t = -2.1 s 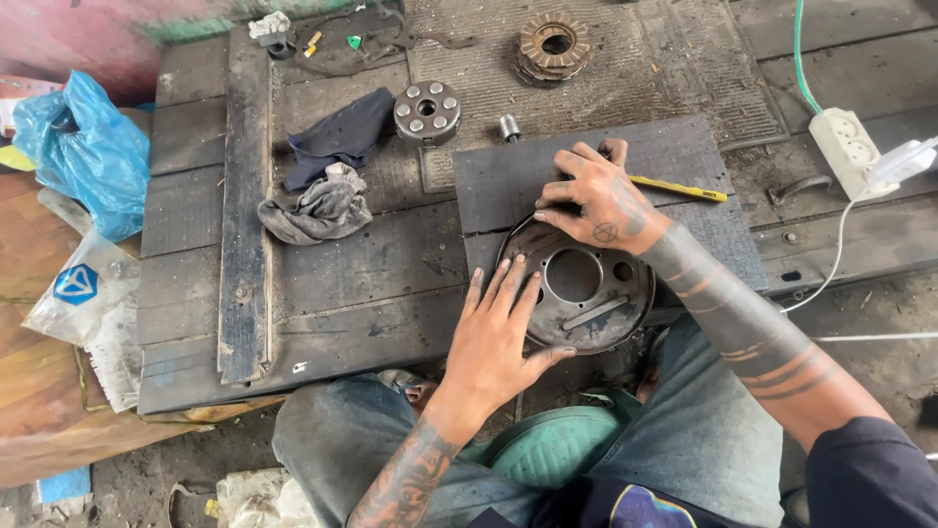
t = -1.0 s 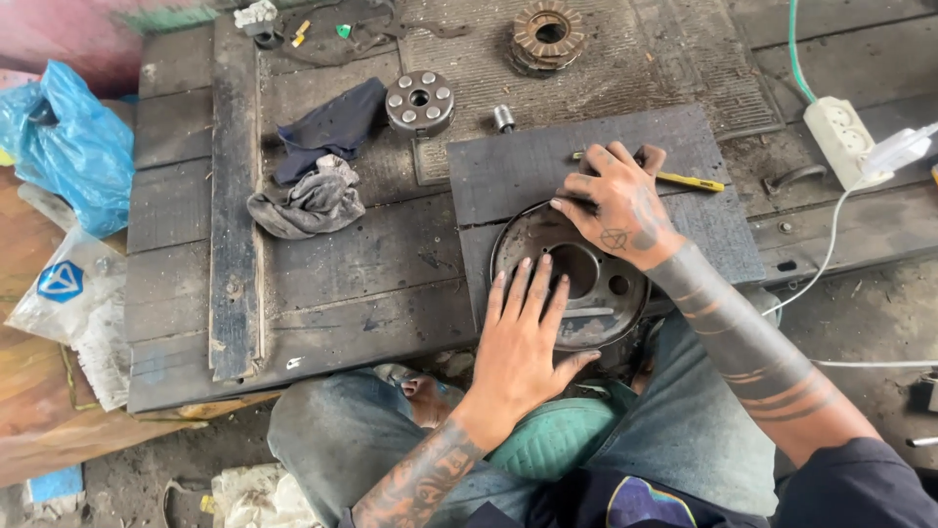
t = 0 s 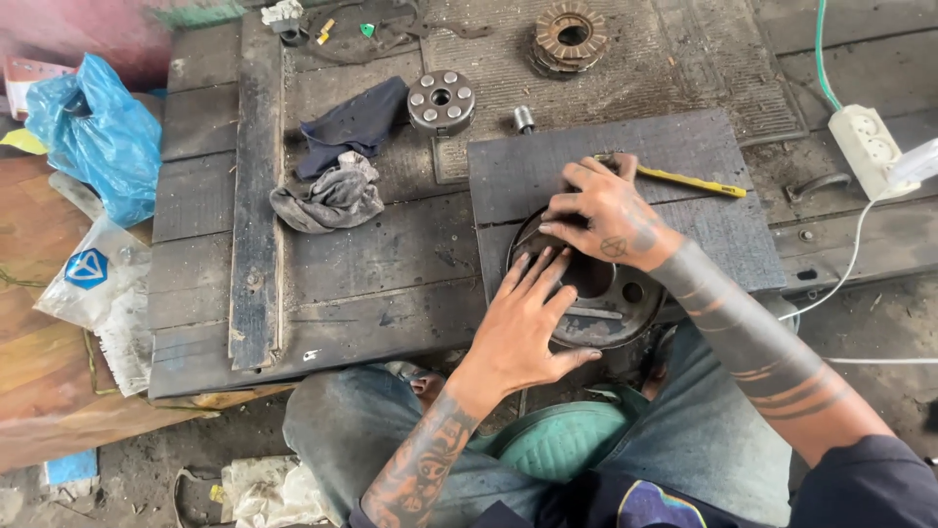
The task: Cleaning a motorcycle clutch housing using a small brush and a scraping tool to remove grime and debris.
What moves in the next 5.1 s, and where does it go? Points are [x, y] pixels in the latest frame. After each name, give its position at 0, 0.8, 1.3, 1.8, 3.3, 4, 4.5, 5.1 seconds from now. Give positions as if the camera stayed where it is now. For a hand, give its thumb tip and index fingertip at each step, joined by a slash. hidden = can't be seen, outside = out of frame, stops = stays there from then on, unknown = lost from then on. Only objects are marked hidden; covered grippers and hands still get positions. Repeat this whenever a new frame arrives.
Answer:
thin metal scraping tool with dark handle: [566, 219] [586, 190] [598, 195] hidden [563, 216] [587, 208] [573, 208] [550, 214]
left hand: [599, 358]/[574, 293] [593, 357]/[573, 294] [595, 369]/[572, 299] [637, 365]/[567, 258] [616, 371]/[576, 259] [624, 367]/[603, 277] [606, 366]/[604, 283] [595, 366]/[605, 285]
right hand: [548, 229]/[562, 222] [577, 196]/[583, 188] [581, 203]/[598, 195] [610, 215]/[615, 223] [557, 225]/[563, 215] [575, 214]/[588, 213] [557, 216]/[570, 212] [531, 222]/[545, 215]

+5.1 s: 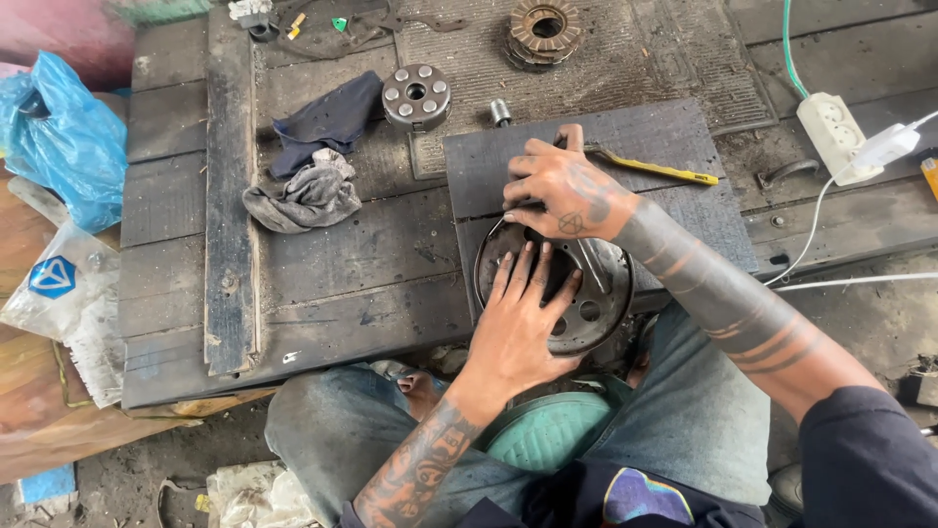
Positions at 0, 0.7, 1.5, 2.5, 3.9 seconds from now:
thin metal scraping tool with dark handle: [525, 207] [581, 201] [559, 197] [531, 205] [535, 208]
left hand: [574, 356]/[581, 276] [613, 374]/[571, 262] [601, 348]/[577, 271] [586, 354]/[577, 274] [591, 348]/[564, 262]
right hand: [507, 215]/[520, 207] [562, 203]/[575, 201] [549, 200]/[558, 200] [512, 209]/[526, 205] [518, 212]/[526, 209]

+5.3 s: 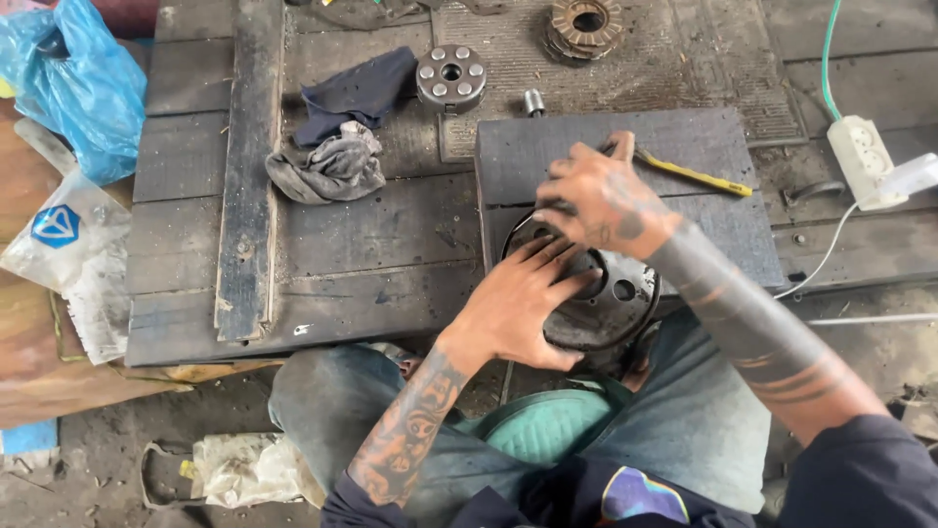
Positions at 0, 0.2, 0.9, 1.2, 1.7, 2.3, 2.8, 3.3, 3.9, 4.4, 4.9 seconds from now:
round metal clutch plate with holes: [580, 276] [581, 272] [575, 272] [575, 276] [585, 274] [578, 279] [577, 283] [576, 280] [575, 282] [576, 282] [556, 291]
thin metal scraping tool with dark handle: [554, 207] [566, 199] [579, 194] [567, 207] [573, 205] [592, 204] [558, 216] [573, 195] [541, 228] [691, 186] [818, 301]
left hand: [578, 358]/[598, 275] [584, 356]/[597, 275] [593, 357]/[600, 261] [582, 359]/[602, 270] [582, 358]/[612, 275] [625, 363]/[597, 256] [601, 361]/[599, 262] [593, 369]/[605, 262] [588, 366]/[597, 275] [595, 366]/[614, 277] [525, 342]/[562, 315]
right hand: [549, 216]/[554, 211] [564, 210]/[568, 207] [564, 198]/[572, 194] [554, 211]/[561, 206] [552, 208]/[568, 205] [574, 203]/[587, 202] [549, 219]/[554, 216] [557, 202]/[567, 198] [527, 237]/[537, 229] [658, 195]/[666, 187] [794, 295]/[783, 291]

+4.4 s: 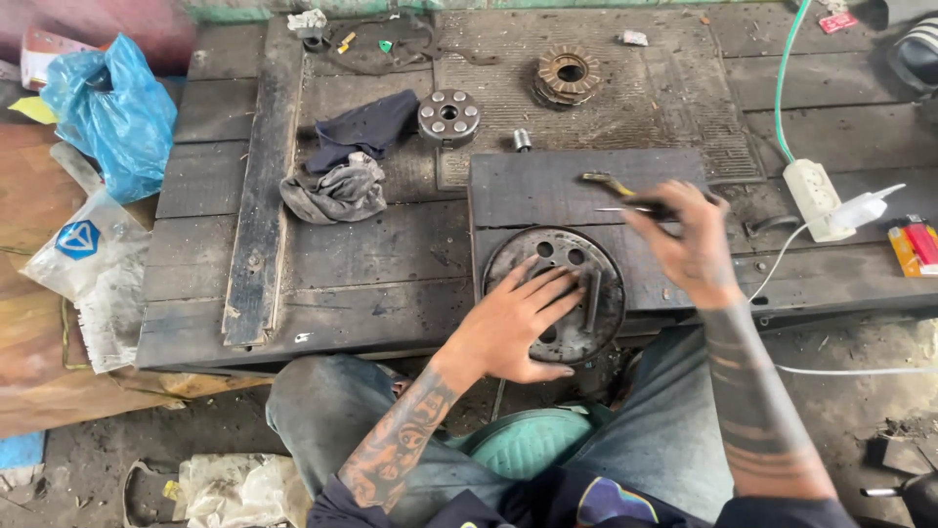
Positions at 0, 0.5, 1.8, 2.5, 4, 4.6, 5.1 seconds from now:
round metal clutch plate with holes: [554, 295] [537, 304] [344, 301] [337, 341] [341, 346] [448, 184] [449, 200]
small yellow-handled wire brush: [627, 192] [627, 192] [627, 192] [627, 192] [639, 250] [550, 303] [542, 322]
thin metal scraping tool with dark handle: [651, 211] [763, 312] [775, 344] hidden [680, 263] [588, 322] [586, 335]
left hand: [571, 372]/[587, 290] [509, 350]/[542, 326] [330, 340]/[315, 332] [320, 393]/[294, 364] [327, 400]/[304, 375] [411, 248]/[401, 238] [411, 262]/[401, 246]
right hand: [623, 219]/[630, 212] [742, 306]/[734, 303] [757, 345]/[750, 338] [665, 219]/[682, 182] [667, 263]/[684, 286] [588, 331]/[588, 318] [584, 339]/[582, 340]

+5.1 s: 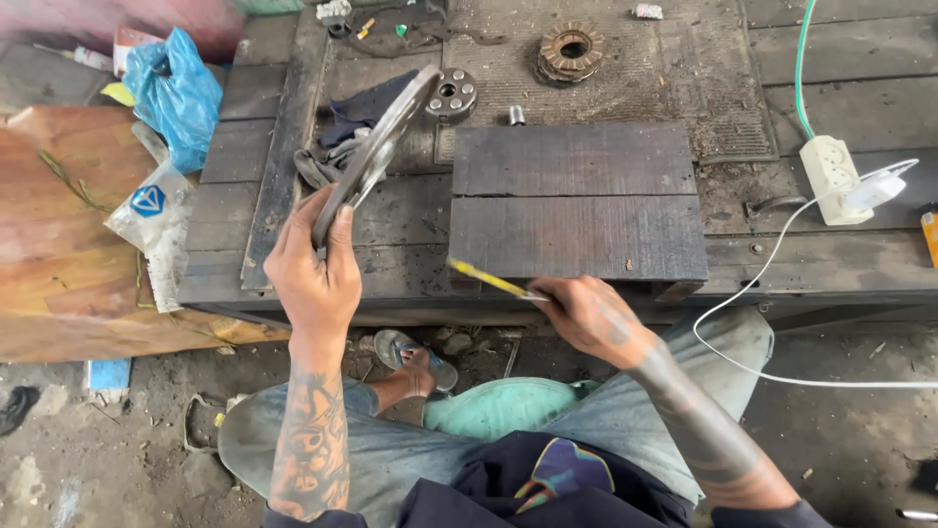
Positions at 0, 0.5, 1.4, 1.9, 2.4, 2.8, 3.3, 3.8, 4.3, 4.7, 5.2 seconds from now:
round metal clutch plate with holes: [377, 157] [404, 194] [497, 223] [542, 243] [538, 228] stops
small yellow-handled wire brush: [495, 282] [586, 213] [700, 143] [642, 160] stops
thin metal scraping tool with dark handle: [536, 296] [611, 242] [726, 159] [668, 188] [710, 184] [613, 212] [622, 214] [619, 220] [613, 203] [617, 190] [588, 182]
left hand: [340, 208]/[336, 194] [370, 239]/[367, 228] [468, 259]/[498, 249] [520, 309]/[550, 264] [555, 281]/[563, 205] [555, 273]/[547, 199] stops
right hand: [532, 299]/[535, 302] [622, 227]/[634, 239] [710, 168]/[731, 178] [655, 184]/[676, 189] [710, 185]/[710, 171] [621, 223]/[612, 206] [629, 226]/[622, 216] [625, 242]/[622, 225] [605, 202]/[601, 200] [610, 193]/[609, 185] [595, 182]/[600, 192]

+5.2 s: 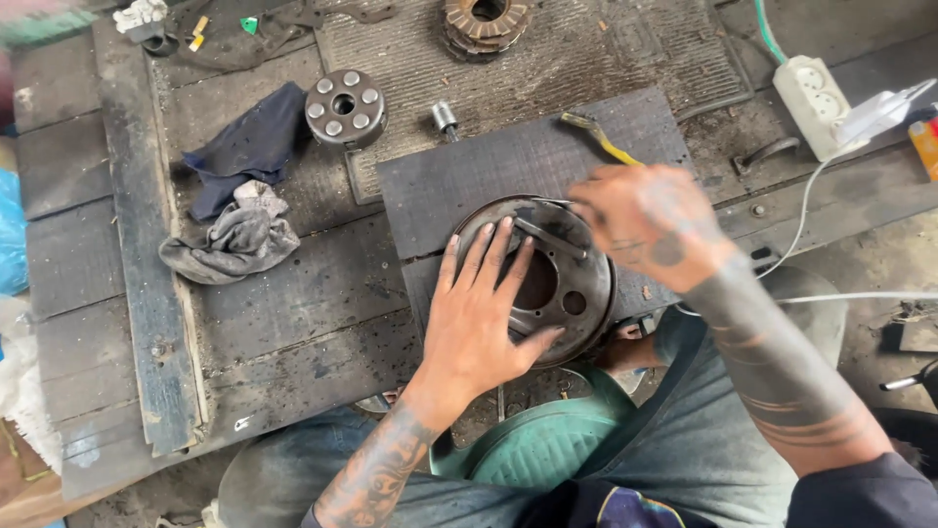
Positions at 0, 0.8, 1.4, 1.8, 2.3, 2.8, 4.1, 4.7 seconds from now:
round metal clutch plate with holes: [529, 280] [536, 285] [531, 280] [526, 284] [525, 289] [518, 296] [527, 309] [521, 297]
thin metal scraping tool with dark handle: [569, 204] [535, 202] [525, 203] [520, 206] [513, 209] [506, 212] [512, 220] [513, 221]
left hand: [560, 331]/[531, 240] [562, 337]/[537, 243] [576, 371]/[559, 304] [568, 369]/[561, 325] [566, 373]/[557, 331] [556, 381]/[549, 340] [528, 403]/[529, 362] [562, 384]/[549, 342]
right hand: [578, 203]/[586, 212] [557, 212]/[557, 215] [505, 191]/[537, 190] [517, 188]/[535, 184] [531, 194]/[542, 187] [502, 216]/[502, 211] [509, 228]/[510, 221] [510, 225]/[509, 219]

